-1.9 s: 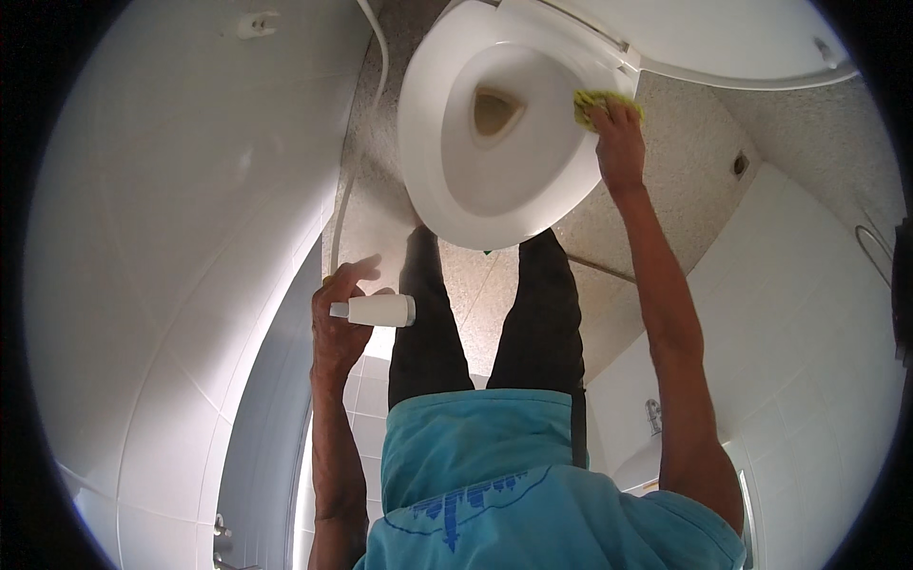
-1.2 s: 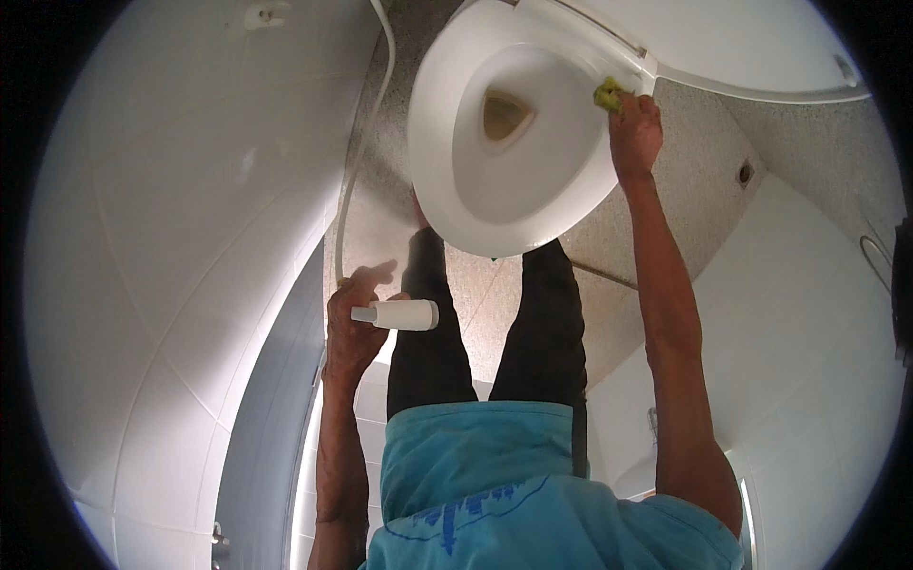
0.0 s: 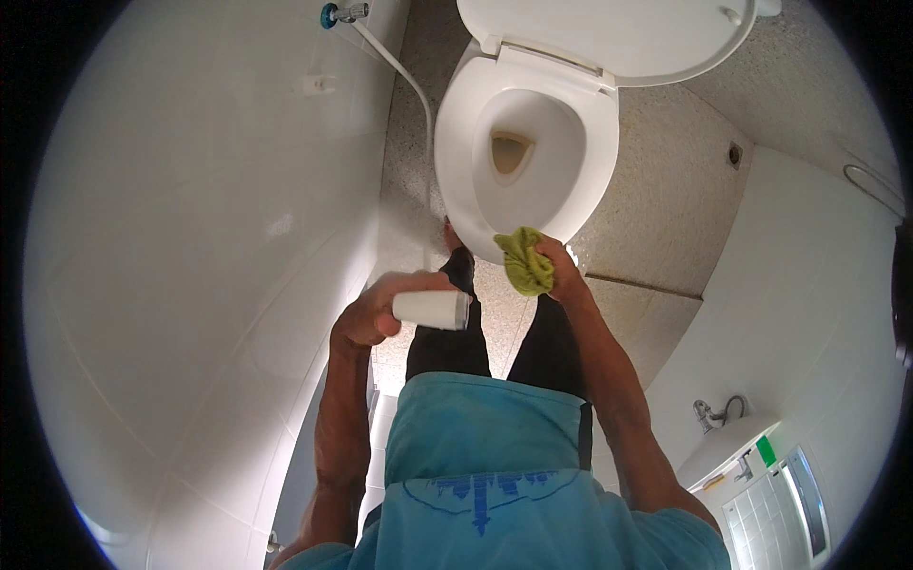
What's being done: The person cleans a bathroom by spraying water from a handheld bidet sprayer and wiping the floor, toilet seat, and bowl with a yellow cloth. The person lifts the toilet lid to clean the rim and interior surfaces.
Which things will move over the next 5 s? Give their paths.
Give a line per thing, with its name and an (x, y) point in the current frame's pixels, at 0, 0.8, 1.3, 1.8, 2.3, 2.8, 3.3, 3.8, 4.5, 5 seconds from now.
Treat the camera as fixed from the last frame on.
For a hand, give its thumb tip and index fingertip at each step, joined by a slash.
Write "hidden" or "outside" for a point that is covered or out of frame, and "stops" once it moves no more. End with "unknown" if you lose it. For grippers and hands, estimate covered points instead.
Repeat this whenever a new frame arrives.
yellow-green cloth: (524, 261) (524, 260) (503, 221) (543, 213) (565, 186) (514, 223) (565, 167) (552, 187) (497, 112) (508, 104)
white handheld bidet sprayer: (428, 308) (489, 311) (471, 257) (482, 243) (486, 264) (482, 259) (478, 256) stops
left hand: (394, 334)/(454, 283) (484, 317)/(475, 313) (474, 263)/(465, 263) (483, 253)/(471, 246) (492, 277)/(481, 266) (483, 271)/(473, 263) (480, 268)/(470, 261) (477, 266)/(470, 255) (487, 264)/(475, 256) (479, 261)/(469, 252)
right hand: (531, 249)/(515, 235) (534, 268)/(528, 249) (505, 235)/(501, 222) (516, 228)/(506, 218) (527, 205)/(523, 203) (513, 214)/(512, 213) (540, 180)/(543, 173) (553, 191)/(554, 187) (496, 121)/(495, 101) (509, 117)/(509, 101)

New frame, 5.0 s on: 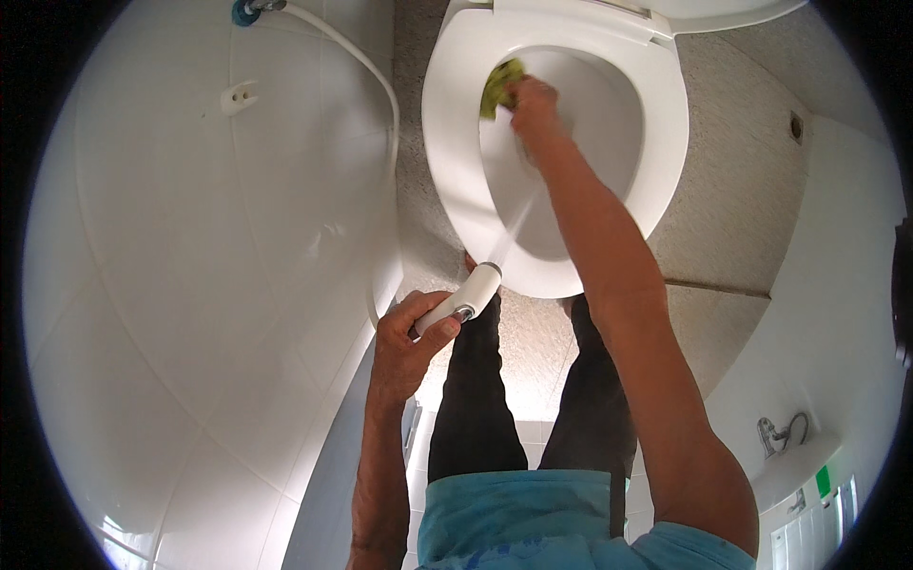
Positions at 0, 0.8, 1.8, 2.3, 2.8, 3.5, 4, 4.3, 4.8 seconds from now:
yellow-green cloth: (501, 85) (482, 112) (578, 130) (553, 232) (607, 189) (651, 118) (605, 61) (620, 107) (644, 74)
white handheld bidet sprayer: (465, 301) (439, 277) (474, 257) (475, 263) (481, 284) (513, 278) (493, 268) (501, 268) (519, 259)
left hand: (460, 321)/(453, 303) (437, 300)/(434, 279) (472, 279)/(467, 252) (470, 285)/(467, 258) (476, 303)/(471, 281) (512, 302)/(500, 274) (488, 269)/(461, 236) (490, 273)/(465, 232) (509, 258)/(466, 223)
right hand: (505, 101)/(502, 81) (469, 106)/(475, 94) (584, 116)/(587, 111) (556, 227)/(560, 222) (608, 179)/(607, 173) (646, 158)/(653, 120) (641, 96)/(618, 57) (651, 123)/(644, 87) (663, 83)/(671, 64)

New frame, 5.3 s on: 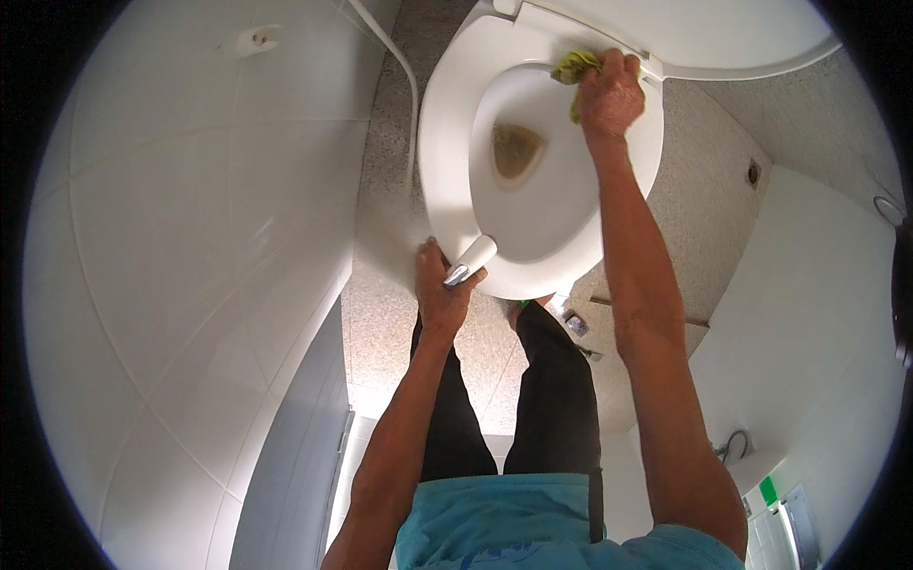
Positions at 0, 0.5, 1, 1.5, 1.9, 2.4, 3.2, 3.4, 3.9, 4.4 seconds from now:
yellow-green cloth: (576, 70) (434, 61) (617, 96) (607, 154) (611, 227) (533, 265) (623, 185) (629, 201) (539, 271) (461, 287)
white handheld bidet sprayer: (471, 261) (468, 259) (464, 258) (463, 258) (464, 256) (457, 251) (435, 239) (436, 239) (432, 247) (447, 243)
left hand: (482, 272)/(456, 251) (475, 266)/(455, 256) (480, 269)/(457, 255) (479, 269)/(459, 253) (479, 268)/(459, 241) (476, 269)/(457, 243) (462, 261)/(440, 247) (461, 261)/(439, 250) (457, 263)/(444, 262) (468, 265)/(448, 253)
right hand: (589, 66)/(597, 59) (438, 104)/(428, 85) (607, 114)/(604, 89) (622, 131)/(623, 116) (611, 227)/(612, 208) (535, 296)/(528, 282) (608, 204)/(615, 184) (619, 210)/(637, 198) (556, 270)/(554, 259) (503, 272)/(483, 251)

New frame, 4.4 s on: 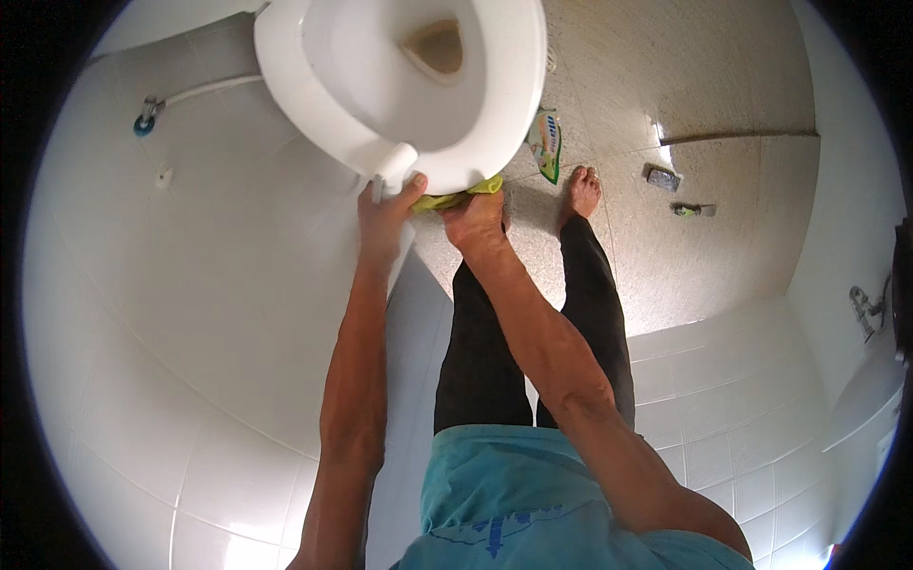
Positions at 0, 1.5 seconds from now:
yellow-green cloth: (456, 197) (532, 103)
white handheld bidet sprayer: (394, 168) (414, 164)
left hand: (423, 175)/(411, 175) (434, 171)/(402, 152)
right hand: (488, 159)/(464, 150) (555, 116)/(521, 95)

